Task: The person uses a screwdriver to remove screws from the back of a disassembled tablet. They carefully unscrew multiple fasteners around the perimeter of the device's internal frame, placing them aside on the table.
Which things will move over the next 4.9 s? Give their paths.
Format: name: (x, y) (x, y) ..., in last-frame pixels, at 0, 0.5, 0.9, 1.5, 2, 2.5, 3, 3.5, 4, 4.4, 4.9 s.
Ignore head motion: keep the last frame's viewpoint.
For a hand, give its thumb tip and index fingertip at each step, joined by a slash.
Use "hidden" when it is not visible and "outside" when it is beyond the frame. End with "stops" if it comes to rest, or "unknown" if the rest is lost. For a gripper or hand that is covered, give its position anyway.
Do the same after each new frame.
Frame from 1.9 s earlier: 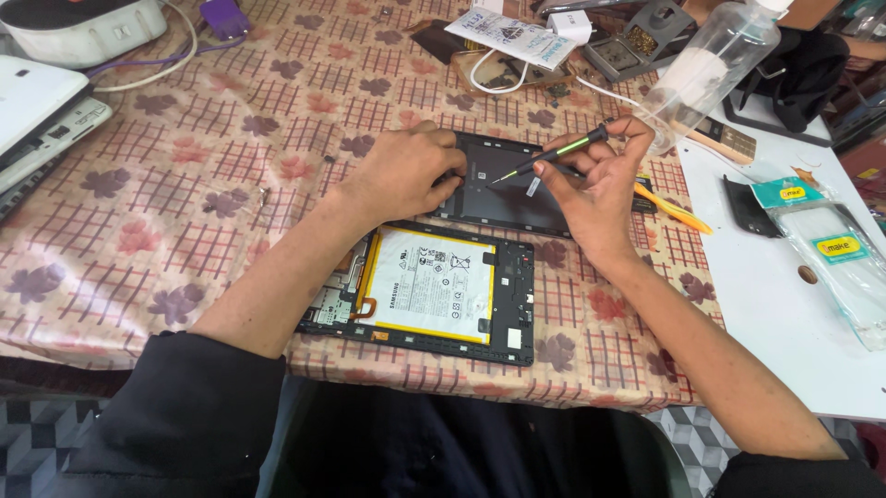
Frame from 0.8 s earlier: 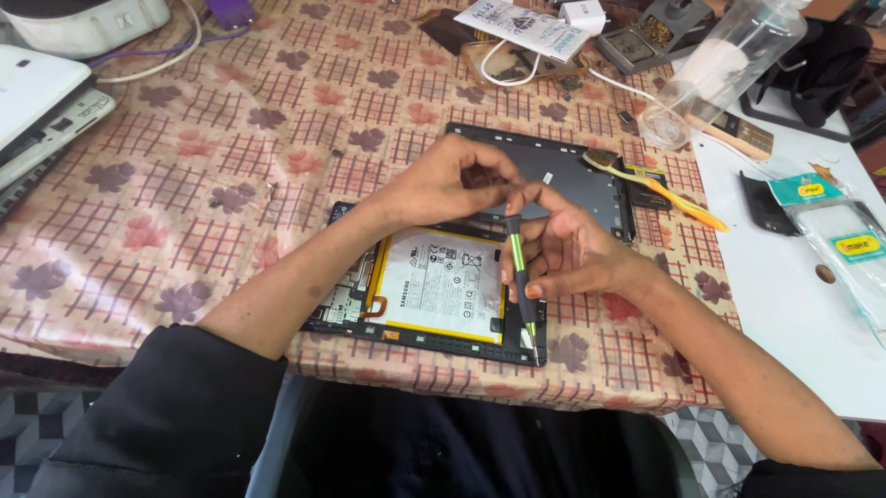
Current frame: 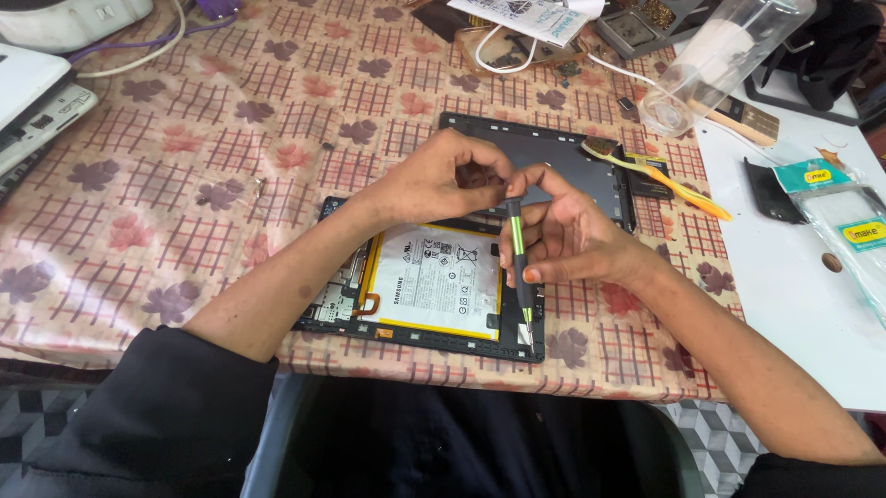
black and green precision screwdriver: (521, 263) (511, 280) (515, 278) (527, 265) (525, 268) (529, 265) (588, 298) (532, 296) (520, 301) (525, 302) (540, 288)
left hand: (501, 196)/(512, 195) (505, 200)/(513, 194) (503, 202)/(513, 196) (501, 203)/(513, 196) (500, 206)/(511, 197) (501, 206)/(513, 196) (507, 271)/(517, 230) (492, 213)/(502, 211) (492, 237)/(495, 220) stops
right hand: (529, 277)/(514, 198) (519, 301)/(509, 224) (523, 299)/(511, 220) (536, 284)/(522, 203) (532, 285)/(521, 203) (539, 288)/(525, 203) (586, 323)/(590, 235) (538, 318)/(529, 239) (526, 326)/(524, 257) (534, 325)/(531, 259) (546, 308)/(557, 236)

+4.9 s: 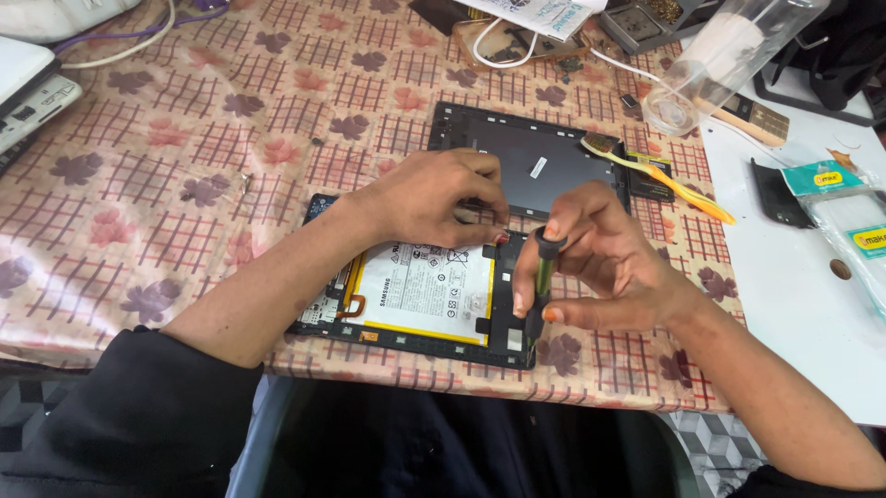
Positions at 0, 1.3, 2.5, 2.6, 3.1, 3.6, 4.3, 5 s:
black and green precision screwdriver: (540, 290) (535, 294) (533, 296) (533, 296) (559, 336) (549, 306) (547, 308) (530, 257)
left hand: (493, 238)/(493, 221) (491, 239)/(495, 222) (514, 251)/(504, 231) (511, 251)/(504, 233) (499, 246)/(503, 238) (538, 291)/(562, 287) (528, 208)/(538, 197) (510, 224)/(517, 215)
right hand: (545, 311)/(558, 237) (541, 316)/(547, 244) (539, 320)/(549, 248) (536, 320)/(548, 249) (589, 342)/(599, 316) (530, 343)/(563, 268) (526, 354)/(559, 276) (525, 287)/(545, 203)

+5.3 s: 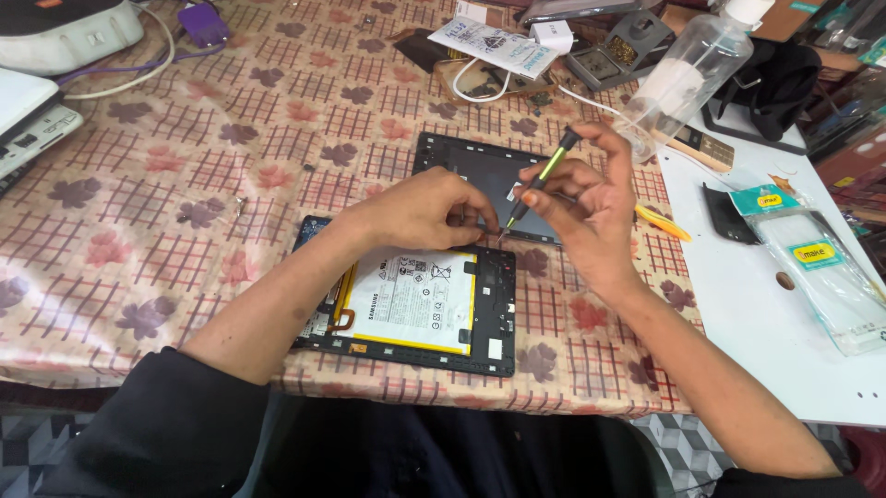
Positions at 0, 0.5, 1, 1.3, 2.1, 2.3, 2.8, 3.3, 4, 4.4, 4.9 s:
black and green precision screwdriver: (540, 181) (526, 192) (525, 196) (527, 197) (532, 199) (532, 197) (534, 195) (525, 201) (527, 198) (523, 194) (529, 215)
left hand: (475, 238)/(490, 230) (475, 244)/(487, 237) (472, 242)/(486, 237) (482, 193)/(495, 185) (480, 193)/(492, 184) (481, 198)/(493, 186) (492, 235)/(503, 215) (485, 243)/(494, 231) (483, 244)/(490, 236) (485, 244)/(488, 233) (482, 211)/(493, 199)
right hand: (528, 196)/(575, 133) (516, 210)/(554, 147) (516, 216)/(556, 152) (516, 216)/(557, 153) (527, 210)/(565, 166) (525, 209)/(566, 156) (529, 202)/(572, 159) (512, 227)/(562, 169) (518, 213)/(555, 164) (512, 219)/(552, 156) (493, 220)/(558, 175)

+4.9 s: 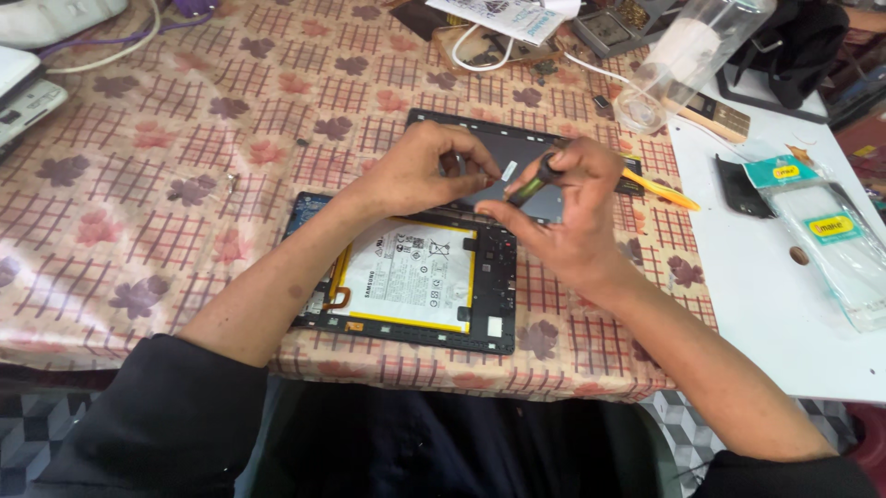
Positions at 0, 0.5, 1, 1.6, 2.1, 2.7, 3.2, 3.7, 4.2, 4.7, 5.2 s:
black and green precision screwdriver: (527, 190) (510, 181) (524, 182) (531, 174) (526, 171) (524, 170) (529, 168) (528, 167) (532, 164) (540, 158) (554, 153)
left hand: (480, 187)/(490, 175) (483, 188)/(489, 174) (483, 190)/(488, 177) outside/(354, 12) (418, 57)/(427, 49) (477, 224)/(487, 213) (479, 228)/(486, 220) (477, 230)/(486, 223) (473, 228)/(486, 222) (477, 228)/(488, 223) (481, 232)/(482, 226)
right hand: (489, 196)/(557, 146) (508, 198)/(533, 144) (498, 194)/(552, 146) (503, 186)/(564, 127) (514, 189)/(561, 139) (512, 186)/(549, 122) (524, 200)/(565, 133) (516, 194)/(563, 126) (519, 178)/(568, 112) (535, 171)/(584, 118) (551, 162)/(611, 111)

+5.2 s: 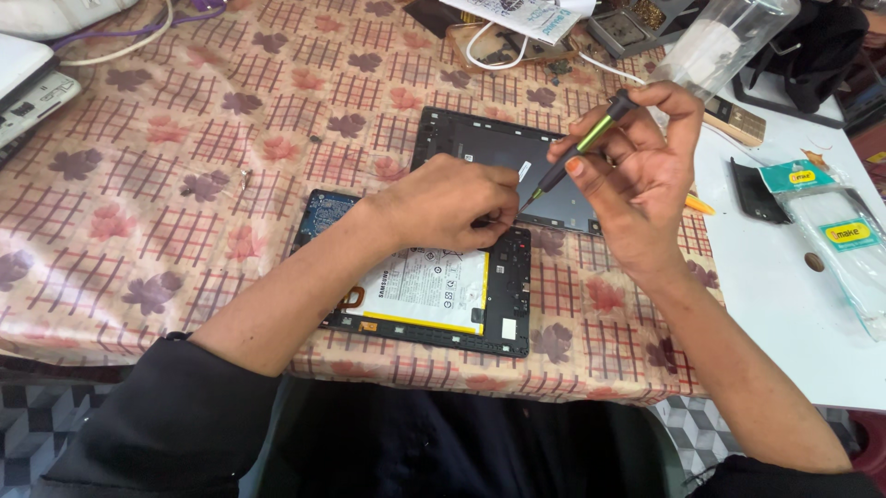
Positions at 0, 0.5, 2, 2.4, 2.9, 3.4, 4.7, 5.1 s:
black and green precision screwdriver: (572, 154) (556, 188) (544, 224) (542, 227) (548, 239) (546, 231) (540, 230) (549, 219)
left hand: (493, 232)/(494, 226) (500, 185)/(485, 169) (496, 190)/(489, 181) (494, 195)/(488, 184) (498, 277)/(509, 248) (498, 277)/(505, 263) (492, 280)/(508, 268) (504, 290)/(509, 278)
right hand: (568, 163)/(632, 112) (549, 202)/(594, 145) (539, 241)/(572, 177) (539, 245)/(569, 182) (558, 244)/(582, 202) (553, 244)/(580, 188) (556, 266)/(579, 197) (553, 232)/(586, 168)

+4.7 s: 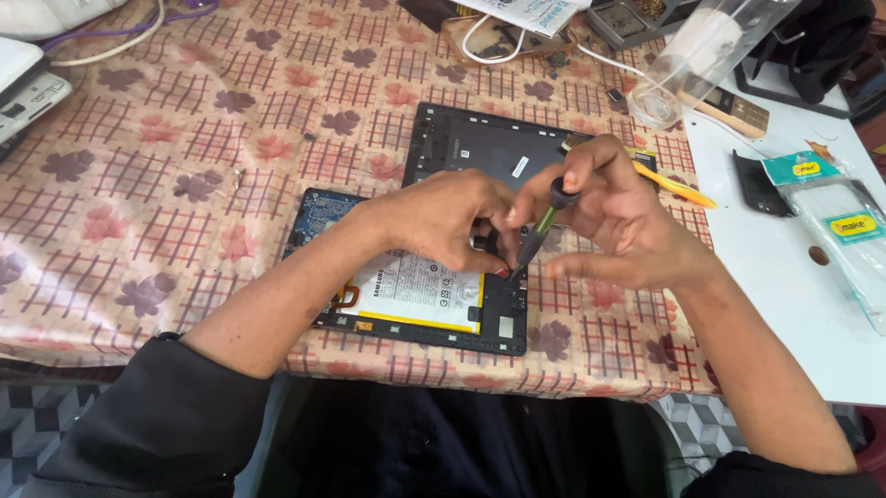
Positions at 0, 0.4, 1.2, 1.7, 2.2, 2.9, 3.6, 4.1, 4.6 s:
black and green precision screwdriver: (540, 228) (549, 217) (556, 217) (557, 216) (561, 217) (557, 216) (561, 215) (556, 232) (549, 214)
left hand: (492, 279)/(508, 266) (504, 289)/(509, 277) (489, 211)/(487, 193) (479, 193)/(494, 182) (475, 196)/(495, 188) (480, 208)/(494, 195) (485, 209)/(497, 196) (506, 233)/(511, 215) (508, 281)/(523, 267)
right hand: (556, 264)/(578, 194) (553, 230)/(586, 165) (561, 229)/(590, 168) (561, 232)/(590, 172) (564, 230)/(596, 171) (559, 230)/(592, 171) (564, 228)/(599, 170) (565, 245)/(590, 193) (551, 242)/(572, 177)

